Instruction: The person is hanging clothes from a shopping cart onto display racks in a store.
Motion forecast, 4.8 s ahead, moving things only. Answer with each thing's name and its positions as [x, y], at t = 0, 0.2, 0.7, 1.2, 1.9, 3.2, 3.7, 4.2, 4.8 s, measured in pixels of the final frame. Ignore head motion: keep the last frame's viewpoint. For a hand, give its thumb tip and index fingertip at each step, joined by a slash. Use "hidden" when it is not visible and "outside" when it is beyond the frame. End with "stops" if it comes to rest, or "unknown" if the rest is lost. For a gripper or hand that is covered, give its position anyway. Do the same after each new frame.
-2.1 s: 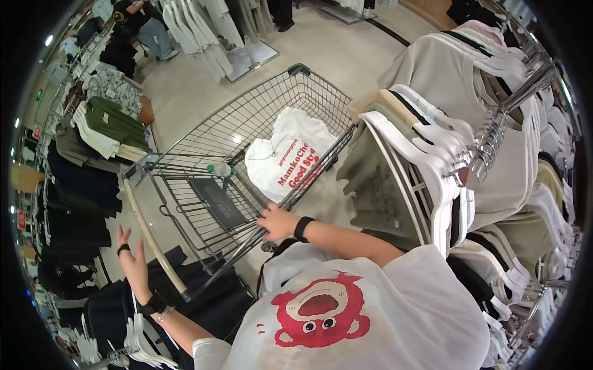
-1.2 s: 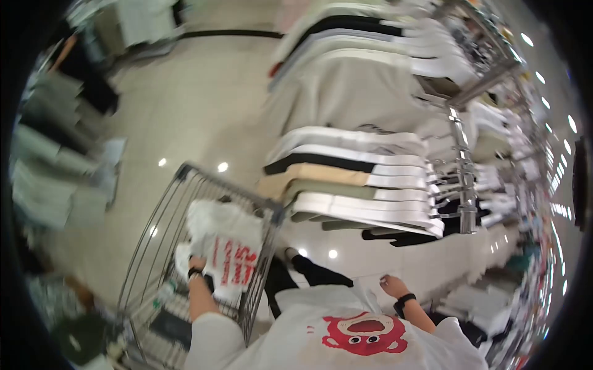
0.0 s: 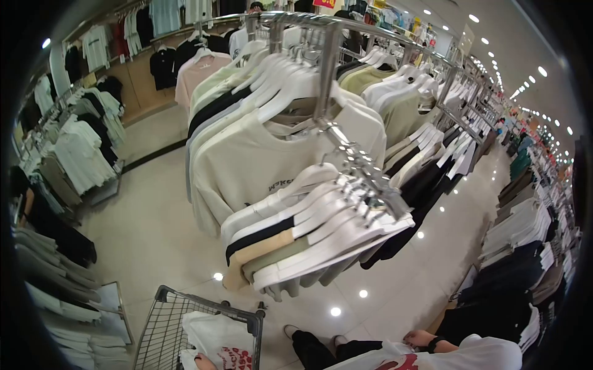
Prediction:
white T-shirt with red lettering: [221, 342] [225, 354] [414, 360] [449, 348] [438, 342] [420, 338] [412, 361] [420, 339] [456, 326]
right hand: [405, 339]/[404, 341] [397, 343]/[395, 341] outside [464, 369]/outside [493, 348]/[501, 340] [449, 348]/[453, 336] [464, 344]/[464, 332] [469, 318]/[462, 319] [487, 337]/[484, 337]

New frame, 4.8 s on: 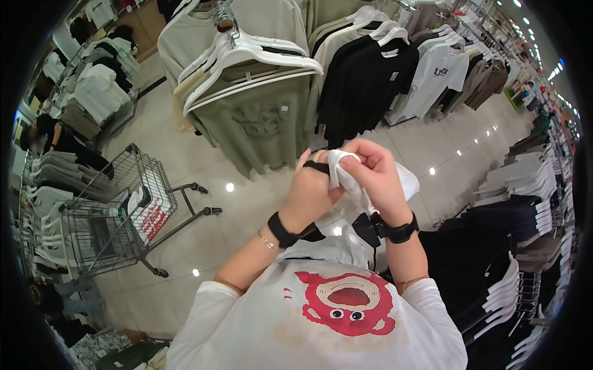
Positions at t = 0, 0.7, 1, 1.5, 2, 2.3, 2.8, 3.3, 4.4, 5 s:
white T-shirt with red lettering: [361, 185] [303, 169] [302, 155] [322, 192] [306, 146] [246, 110] [222, 144] [174, 121] [196, 111] [224, 96]
white plastic hanger: [241, 56] [241, 56] [241, 56] [241, 56] [241, 56] [241, 56] [241, 56] [239, 66] [378, 92] [343, 90]
left hand: [337, 184]/[340, 171] [245, 154]/[245, 148] [229, 122]/[229, 115] [275, 211]/[275, 208] [258, 159]/[265, 150] [200, 107]/[204, 99] [184, 150]/[193, 139] [171, 130]/[178, 115] [185, 104]/[208, 86] [207, 63]/[234, 52]
right hand: [343, 159]/[340, 159] [374, 134]/[367, 119] [383, 96]/[366, 84] [355, 194]/[353, 196] [343, 85]/[330, 75] [307, 101]/[278, 95] [277, 111]/[255, 111] [260, 59]/[256, 44] [385, 109]/[374, 92] [341, 117]/[335, 93]

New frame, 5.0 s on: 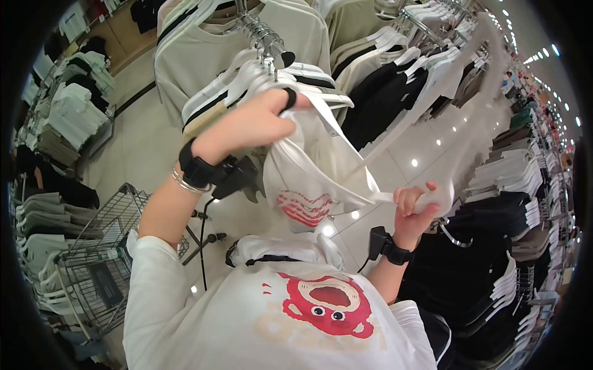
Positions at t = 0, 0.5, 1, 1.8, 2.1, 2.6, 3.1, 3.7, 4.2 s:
white T-shirt with red lettering: [310, 176] [315, 189] [324, 202] [309, 192] [318, 199] [296, 200] [267, 176] [263, 157] [259, 163]
white plastic hanger: [440, 185] [371, 186] [386, 185] [382, 151] [391, 162] [361, 154] [277, 109] [281, 109] [272, 97]
left hand: [283, 128]/[309, 109] [258, 130]/[254, 130] [261, 134]/[277, 133] [278, 165]/[283, 136] [295, 169]/[306, 157] [263, 177]/[246, 157] [225, 148]/[212, 146] [230, 149]/[218, 146] [222, 144]/[212, 144]
right hand: [439, 211]/[426, 179] [386, 206]/[384, 201] [396, 200]/[395, 200] [385, 168]/[393, 152] [394, 178]/[399, 159] [370, 183]/[382, 139] [326, 127]/[333, 125] [316, 111]/[314, 104] [301, 89]/[300, 81]

